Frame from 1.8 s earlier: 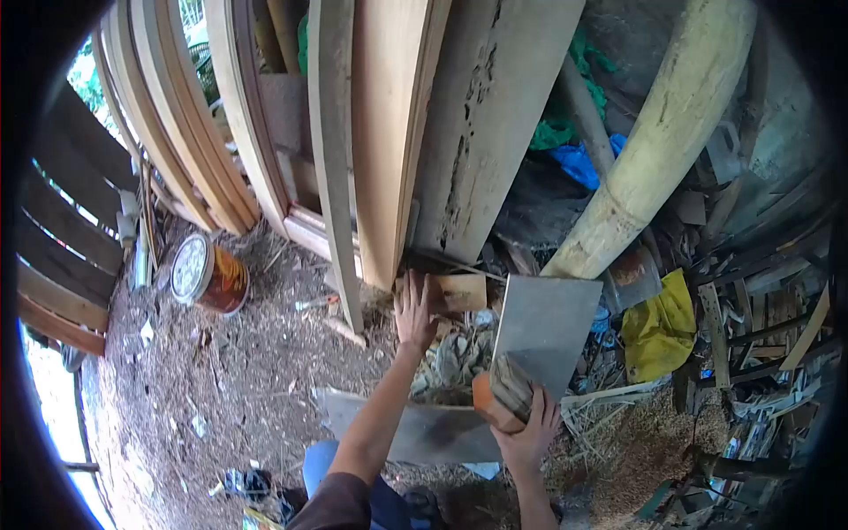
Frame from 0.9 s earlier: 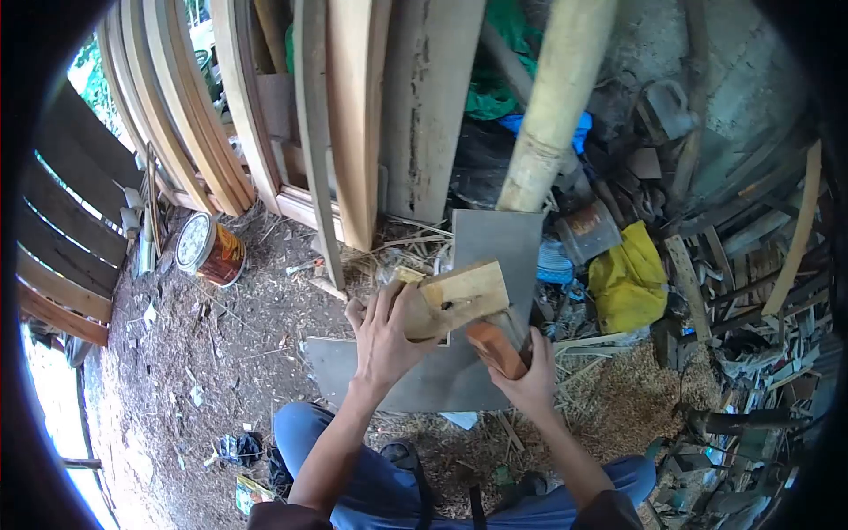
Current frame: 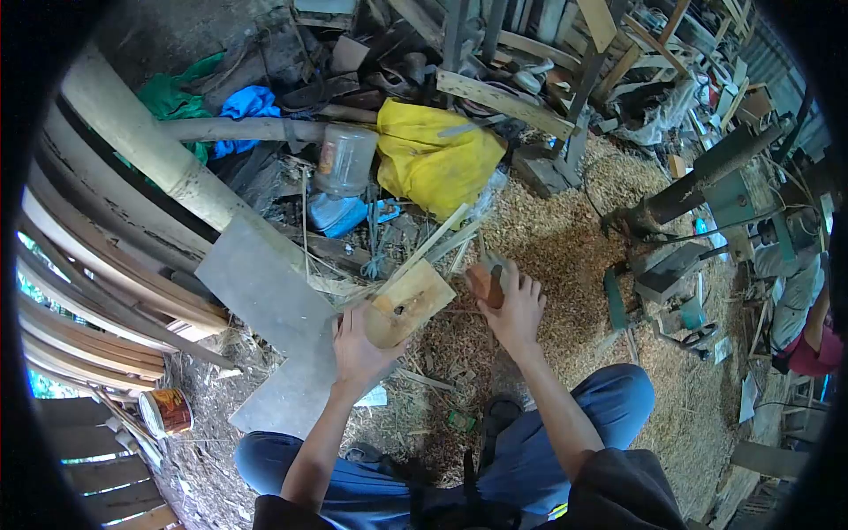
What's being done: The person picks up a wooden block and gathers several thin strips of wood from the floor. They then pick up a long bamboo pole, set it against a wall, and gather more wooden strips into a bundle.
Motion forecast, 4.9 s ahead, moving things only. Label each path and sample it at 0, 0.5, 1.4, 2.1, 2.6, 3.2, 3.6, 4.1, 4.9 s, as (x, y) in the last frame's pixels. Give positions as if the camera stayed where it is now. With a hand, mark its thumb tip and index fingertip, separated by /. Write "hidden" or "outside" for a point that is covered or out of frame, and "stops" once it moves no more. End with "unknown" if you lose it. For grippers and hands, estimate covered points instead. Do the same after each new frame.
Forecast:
light wooden board with a knot: (404, 306) (416, 315) (444, 290) (516, 249) stops
reddish-brown wooden block: (484, 285) (460, 337) (460, 337) (469, 322) (525, 265) (528, 256) (538, 250) (529, 257) (524, 252)
left hand: (403, 343)/(369, 304) (379, 334)/(372, 309) (397, 326)/(373, 290) (409, 343)/(403, 317) (411, 337)/(406, 314) (417, 333)/(414, 311) (406, 337)/(404, 315) (377, 344)/(373, 324) (473, 291)/(471, 272)
right hand: (485, 301)/(512, 264) (445, 325)/(439, 305) (478, 303)/(490, 282) (473, 351)/(466, 311) (514, 307)/(524, 266) (513, 312)/(521, 261) (519, 296)/(527, 259) (498, 305)/(510, 261) (511, 259)/(532, 230)

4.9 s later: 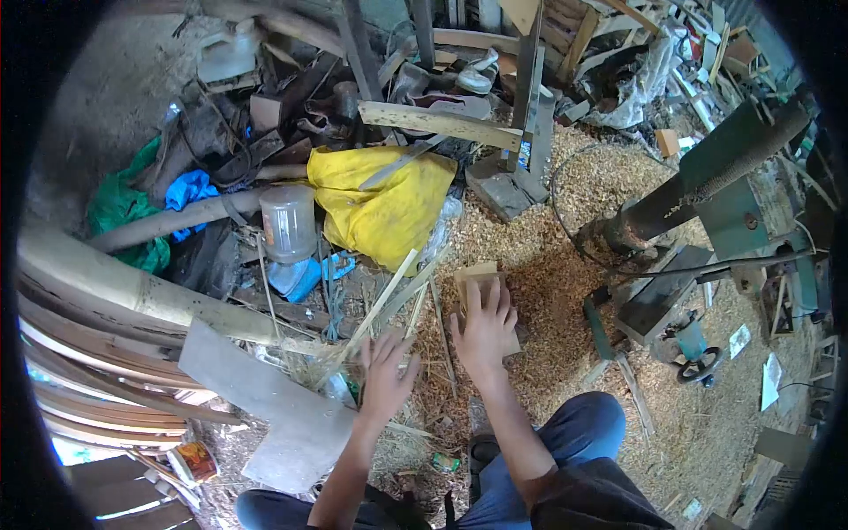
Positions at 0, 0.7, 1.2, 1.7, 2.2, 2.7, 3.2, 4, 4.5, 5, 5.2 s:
reddish-brown wooden block: (485, 297) (485, 297) (485, 297) (485, 297) (485, 297) (485, 297) (485, 297) (485, 297) (479, 292) (507, 315) (514, 319)
long thin pale wood strips: (380, 303) (380, 303) (380, 303) (380, 303) (380, 303) (380, 303) (380, 303) (385, 313) (395, 319) (390, 317) (387, 312)
left hand: (417, 360)/(413, 340) (425, 313)/(424, 290) (456, 265)/(457, 246) (467, 249)/(469, 232) (472, 245)/(471, 230) (462, 250)/(461, 234) (455, 266)/(453, 250) (402, 293)/(400, 278) (406, 308)/(400, 286) (399, 316)/(392, 289) (398, 307)/(385, 273)
right hand: (458, 317)/(477, 281) (465, 301)/(482, 279) (457, 295)/(477, 274) (502, 230)/(523, 200) (500, 216)/(529, 169) (490, 221)/(522, 185) (471, 252)/(499, 218) (458, 297)/(478, 263) (459, 296)/(479, 265) (502, 335)/(511, 292) (502, 333)/(508, 288)

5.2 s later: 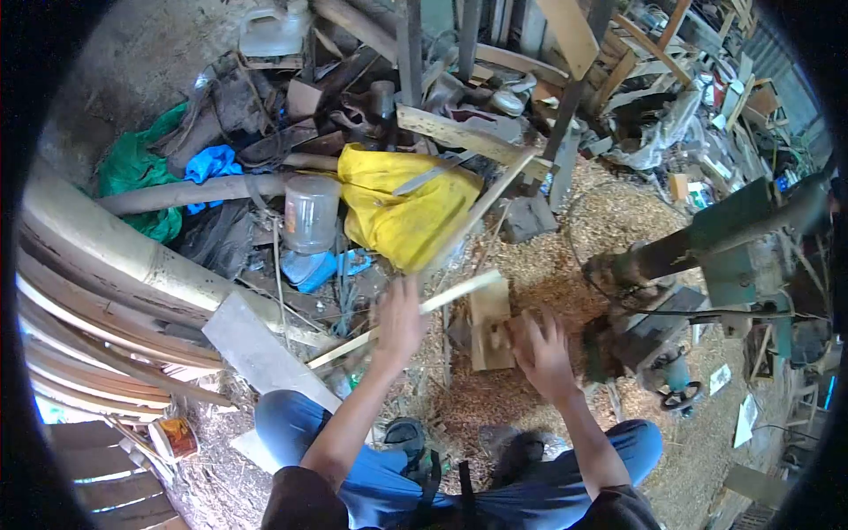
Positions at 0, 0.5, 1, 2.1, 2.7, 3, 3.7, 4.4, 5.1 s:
long thin pale wood strips: (404, 315) (469, 358) (402, 344) (453, 321) (475, 326) (483, 322) (469, 310) (497, 311) (528, 320)
flat wooden slat: hidden (390, 361) (390, 361) (390, 361) (388, 355) (385, 358) (373, 341) (416, 341) (448, 362)
left hand: (418, 312)/(410, 279) (486, 351)/(495, 336) (403, 347)/(410, 326) (398, 378)/(404, 351) (389, 368)/(399, 351) (392, 368)/(397, 354) (415, 351)/(420, 333) (458, 354)/(465, 337) (492, 375)/(508, 365)
right hand: (513, 348)/(524, 308) (507, 353)/(508, 326) (446, 354)/(429, 329) (492, 356)/(491, 334) (510, 362)/(510, 339) (517, 361)/(519, 337) (508, 354)/(510, 333) (526, 358)/(529, 335) (519, 377)/(554, 330)

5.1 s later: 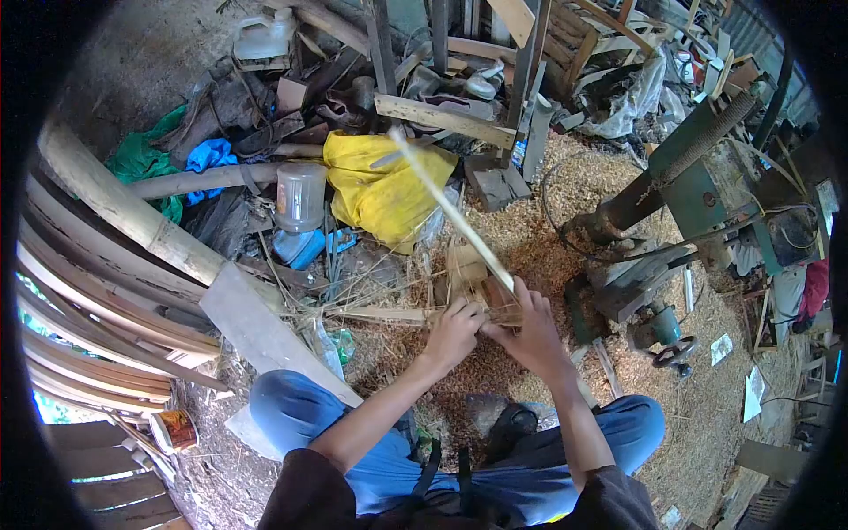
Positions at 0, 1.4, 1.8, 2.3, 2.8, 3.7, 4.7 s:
long thin pale wood strips: (493, 262) (484, 250) outside hidden hidden hidden hidden
flat wooden slat: (424, 317) (419, 293) (201, 189) hidden hidden hidden hidden
left hand: (469, 330)/(484, 318) (423, 297)/(423, 288) (190, 195)/(197, 210) unknown
right hand: (492, 324)/(523, 275) (492, 286)/(509, 261) outside unknown

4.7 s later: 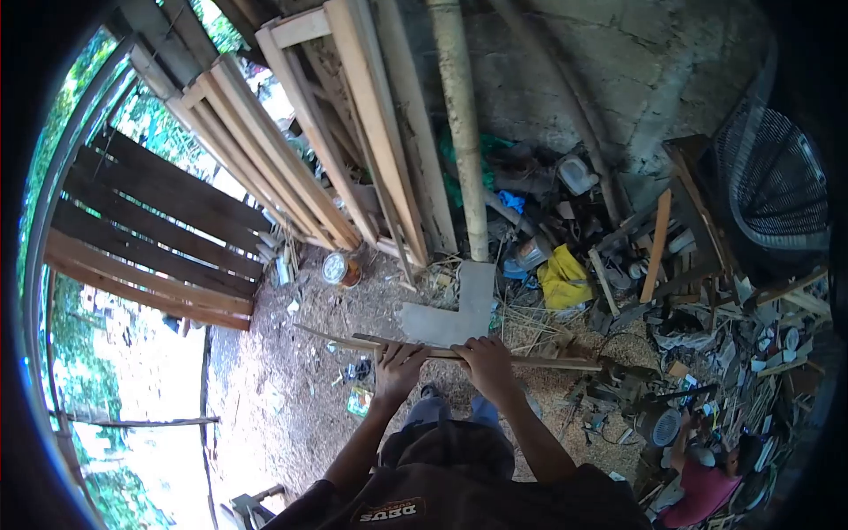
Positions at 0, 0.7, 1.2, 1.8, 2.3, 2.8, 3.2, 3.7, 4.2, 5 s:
long thin pale wood strips: (444, 354) (295, 405) (233, 452) (187, 479) (177, 503) (187, 522) outside outside outside outside
flat wooden slat: (431, 350) (301, 402) (241, 451) (195, 484) (185, 505) (193, 522) outside outside outside outside
left hand: (423, 361)/(427, 351) (293, 409)/(291, 403) (242, 460)/(238, 457) (198, 485)/(195, 485) (190, 507)/(186, 507) (193, 520)/(191, 523) outside outside outside outside
right hand: (462, 362)/(457, 350) (322, 403)/(312, 393) (245, 443)/(240, 441) (190, 467)/(187, 466) (177, 491)/(176, 491) (184, 510)/(184, 511) (181, 526)/outside outside outside outside

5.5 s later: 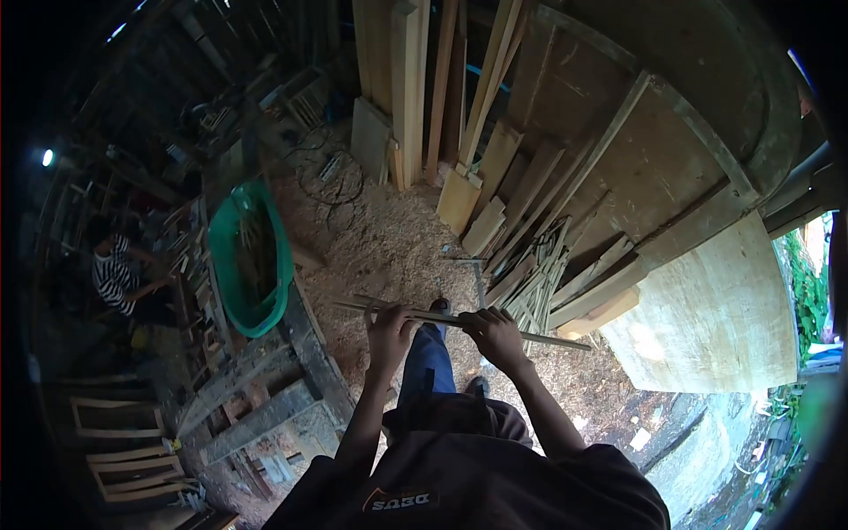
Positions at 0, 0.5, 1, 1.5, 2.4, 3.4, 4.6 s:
long thin pale wood strips: (450, 321) (486, 278) (524, 282) (552, 254) (547, 270) (511, 260) (511, 260)
flat wooden slat: (444, 317) (474, 246) (510, 248) (556, 236) (541, 252) hidden hidden
left hand: (410, 323)/(412, 311) (447, 244)/(454, 228) (484, 249)/(494, 234) (515, 251)/(520, 243) (500, 275)/(497, 265) (486, 340)/(481, 330) outside
right hand: (466, 328)/(464, 319) (491, 251)/(489, 243) (526, 253)/(518, 246) (574, 258)/(592, 232) (521, 255)/(528, 243) (529, 325)/(529, 311) outside

